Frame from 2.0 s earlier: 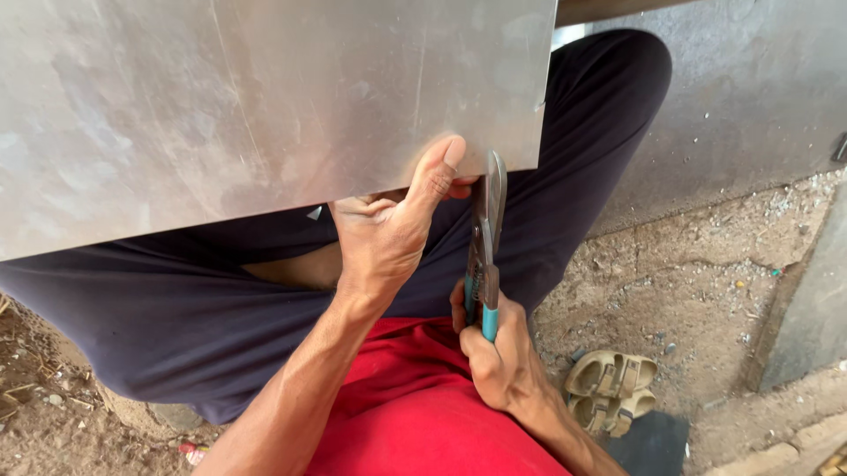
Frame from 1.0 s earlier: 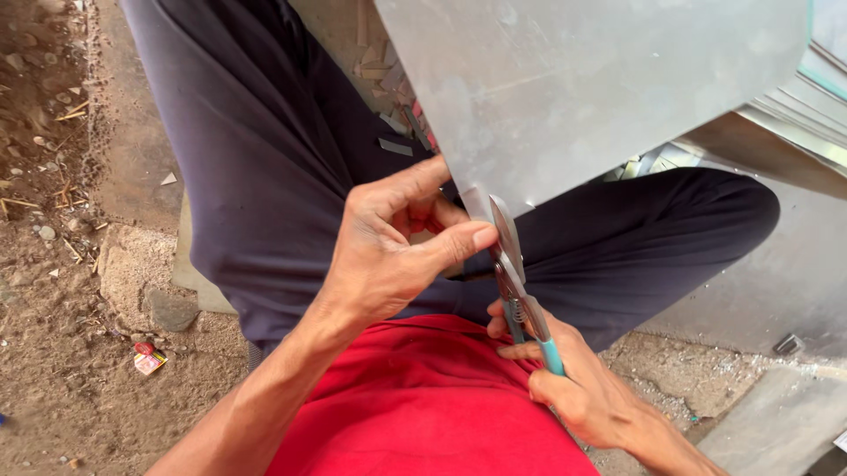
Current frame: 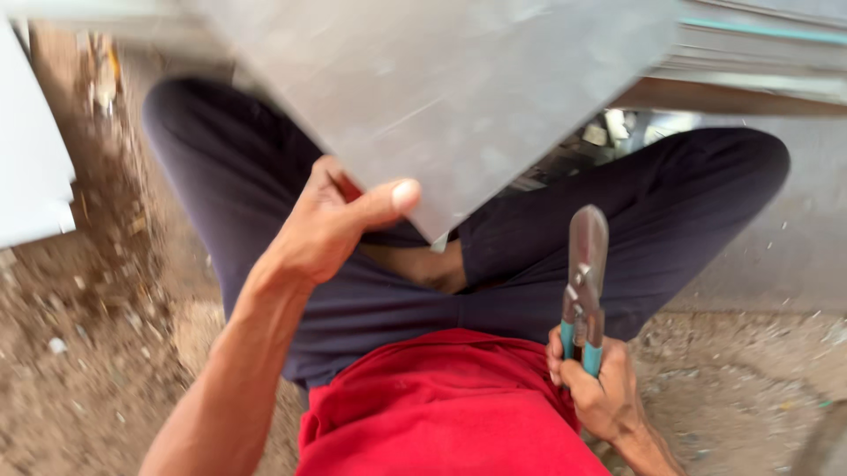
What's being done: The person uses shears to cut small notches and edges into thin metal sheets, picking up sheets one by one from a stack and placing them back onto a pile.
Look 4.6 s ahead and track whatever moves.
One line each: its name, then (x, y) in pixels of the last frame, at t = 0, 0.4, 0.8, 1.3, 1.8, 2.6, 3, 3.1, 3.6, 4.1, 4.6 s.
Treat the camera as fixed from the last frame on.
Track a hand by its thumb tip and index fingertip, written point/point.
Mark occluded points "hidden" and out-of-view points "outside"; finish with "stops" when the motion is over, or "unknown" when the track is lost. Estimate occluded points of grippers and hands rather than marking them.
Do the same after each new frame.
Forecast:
tin snips with teal handles: (584, 291) (572, 298) (576, 296) (586, 319) (568, 305) (462, 252) (464, 270) (497, 288) (427, 237) (394, 183) (467, 224)
thin metal sheet: (437, 86) (512, 78) (534, 91) (486, 48) (505, 86) outside stops
left hand: (422, 209)/(423, 205) (626, 220)/(613, 215) (639, 228)/(627, 222) (608, 218)/(591, 213) (352, 84)/(374, 165) outside outside outside (198, 163)/(200, 138) (209, 201)/(165, 217) outside/(134, 85)
right hand: (565, 362)/(552, 355) (531, 372)/(521, 317) (541, 352)/(531, 336) (566, 375)/(557, 374) (552, 395)/(529, 374) (483, 334)/(468, 324) (496, 358)/(475, 343) (506, 364)/(479, 348) (487, 311)/(446, 278) (462, 227)/(436, 215) (531, 289)/(527, 285)

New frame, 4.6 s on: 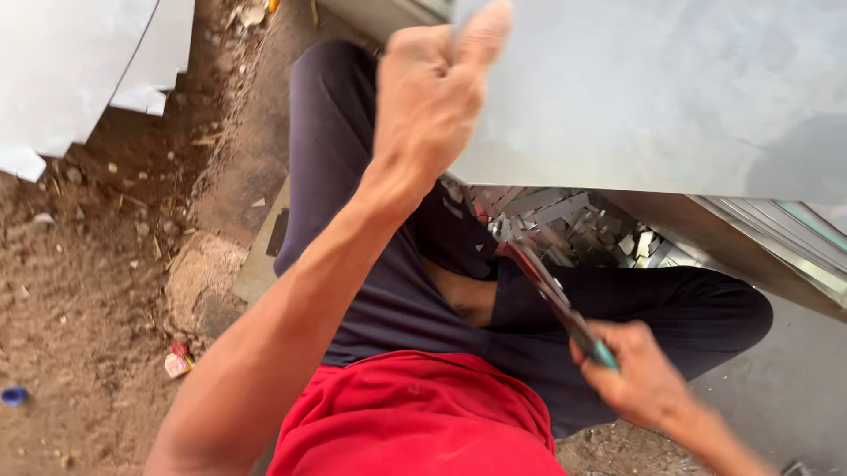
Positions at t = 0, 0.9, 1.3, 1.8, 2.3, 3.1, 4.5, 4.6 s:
tin snips with teal handles: (552, 294) (547, 334) (544, 334) (599, 358) (617, 350) (530, 319) (586, 374) (611, 359)
thin metal sheet: (655, 93) (646, 195) (646, 207) (533, 161) (525, 173) (618, 160) (582, 160) (581, 153)
left hand: (490, 20)/(452, 102) (555, 249)/(554, 239) (566, 176)/(539, 207) (657, 272)/(648, 270) (669, 282)/(663, 275) (512, 246)/(503, 240) (537, 215)/(527, 221) (571, 222)/(555, 235)
right hand: (591, 370)/(586, 366) (533, 400)/(520, 376) (535, 395)/(526, 386) (569, 425)/(552, 383) (583, 407)/(568, 394) (547, 408)/(511, 342) (566, 422)/(556, 414) (572, 424)/(560, 400)

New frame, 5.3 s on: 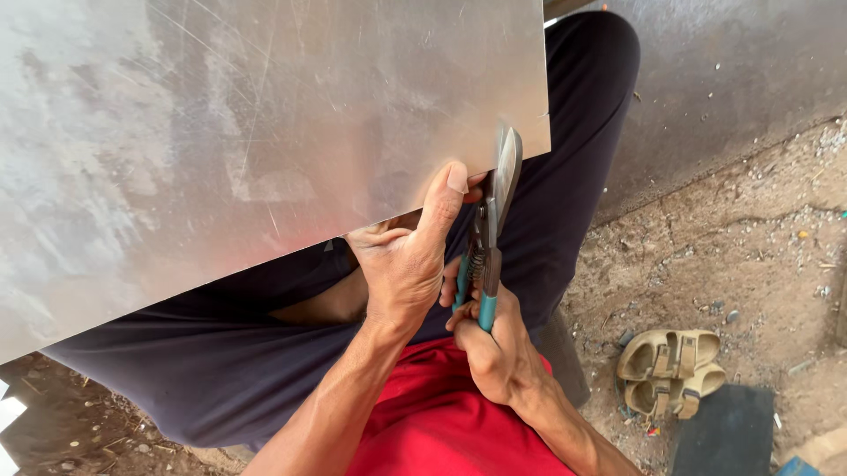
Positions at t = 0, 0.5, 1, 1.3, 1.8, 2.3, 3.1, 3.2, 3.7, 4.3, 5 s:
tin snips with teal handles: (490, 231) (496, 255) (479, 248) (487, 243) (534, 260) (497, 250) (497, 248) (499, 242) (449, 267) (354, 272) (420, 259)
thin metal sheet: (258, 132) (252, 134) (234, 143) (246, 147) (270, 134) (251, 120) (170, 80) (94, 8) (80, 41) (197, 72) (156, 181)
left hand: (454, 177)/(462, 168) (442, 177)/(444, 173) (422, 181)/(418, 178) (423, 183)/(421, 177) (331, 211)/(327, 205) (328, 264)/(310, 248) (204, 214)/(208, 177) (247, 239)/(248, 185) outside (191, 249)/(198, 225) (307, 194)/(332, 177)
right hand: (467, 328)/(446, 280) (480, 348)/(455, 312) (475, 345)/(455, 292) (486, 327)/(475, 314) (545, 348)/(524, 314) (545, 331)/(514, 289) (539, 301)/(537, 297) (531, 296)/(528, 292) (487, 331)/(466, 320) (390, 350)/(378, 334) (429, 359)/(402, 295)

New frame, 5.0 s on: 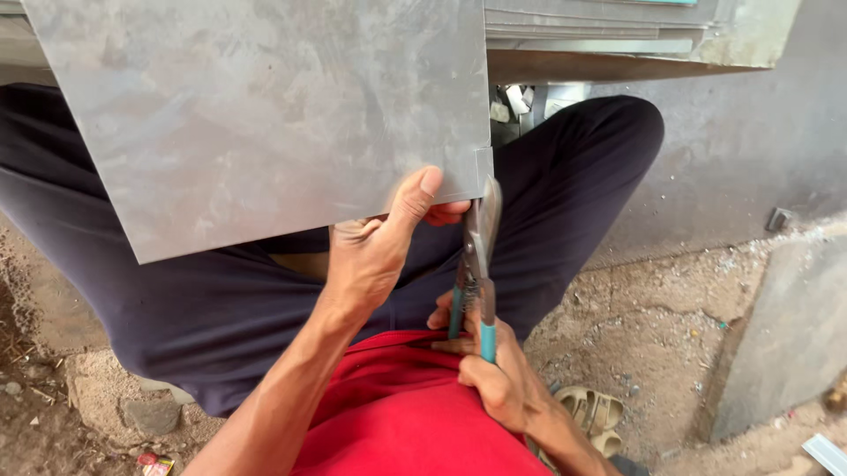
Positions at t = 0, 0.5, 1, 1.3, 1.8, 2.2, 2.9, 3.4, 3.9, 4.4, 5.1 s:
tin snips with teal handles: (476, 271) (486, 252) (504, 274) (528, 278) (514, 256) (513, 248) (474, 292) (398, 264) (469, 281) (415, 293) (481, 274)
thin metal sheet: (278, 112) (294, 125) (257, 91) (251, 92) (357, 98) (356, 105) (294, 76) (281, 91) (297, 110) (433, 110) outside
left hand: (428, 180)/(444, 172) (445, 189)/(454, 179) (468, 164)/(452, 177) (422, 200)/(417, 182) (507, 176)/(502, 164) (509, 180)/(503, 170) (312, 225)/(296, 199) (274, 257)/(221, 192) (334, 258)/(324, 229) (295, 239)/(295, 212) (358, 263)/(342, 219)
right hand: (469, 367)/(442, 300) (473, 336)/(462, 318) (502, 339)/(497, 332) (505, 348)/(492, 335) (484, 348)/(469, 317) (490, 335)/(475, 309) (509, 374)/(476, 327) (452, 335)/(409, 288) (500, 358)/(476, 324) (450, 381)/(420, 333) (496, 340)/(491, 332)

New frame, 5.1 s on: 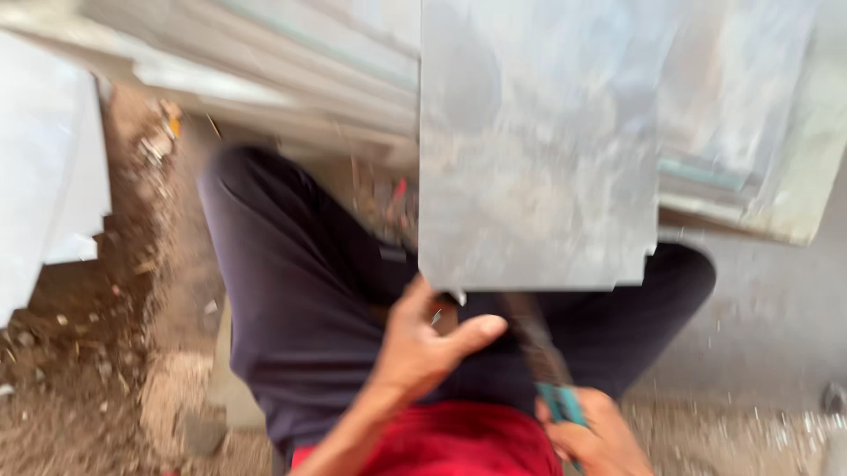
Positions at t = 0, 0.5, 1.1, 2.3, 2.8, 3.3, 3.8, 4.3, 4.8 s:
tin snips with teal handles: (545, 364) (526, 328) (456, 324) (474, 323) (482, 330) (550, 363) (554, 358) (556, 346) (553, 366)
thin metal sheet: (540, 143) (319, 129) (108, 206) stops
thin metal sheet: (728, 79) (728, 79) (728, 79) (484, 153) (486, 176) (413, 224) (420, 233) (421, 231) (446, 175)
left hand: (492, 314)/(480, 280) (60, 287)/(112, 319) outside (395, 264)/(393, 235) (378, 207)/(366, 266) (531, 287)/(534, 280) (541, 296)/(538, 284) (538, 305)/(538, 298) (490, 274)/(468, 264)
right hand: (555, 429)/(549, 421) (519, 407)/(511, 389) (482, 394)/(469, 390) (488, 400)/(468, 369) (504, 393)/(501, 390) (538, 446)/(510, 384) (538, 424)/(525, 399) (530, 402)/(519, 390) (549, 418)/(539, 413)

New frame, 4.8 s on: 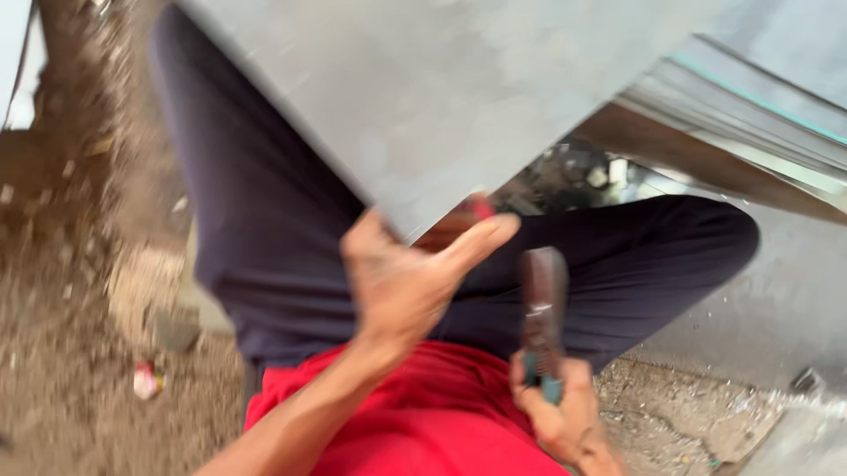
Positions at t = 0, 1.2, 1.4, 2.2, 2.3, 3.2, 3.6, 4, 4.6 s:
tin snips with teal handles: (540, 328) (501, 274) (486, 287) (538, 323) (548, 335) (579, 340) (576, 340) (565, 340) (480, 332)
thin metal sheet: (443, 86) (487, 116) (488, 124) (481, 118) (452, 115) (460, 137) (470, 146) (473, 160) (597, 185)
left hand: (485, 226)/(459, 210) (402, 225)/(386, 172) (429, 222)/(410, 170) (461, 236)/(449, 183) (445, 234)/(446, 187) (594, 269)/(602, 273) (598, 273)/(598, 266) (597, 269)/(592, 258) (443, 250)/(441, 223)
right hand: (527, 382)/(518, 375) (526, 354)/(494, 309) (493, 375)/(469, 318) (523, 402)/(501, 380) (529, 411)/(507, 387) (552, 414)/(538, 364) (546, 406)/(532, 386) (540, 406)/(527, 394) (509, 419)/(482, 369)

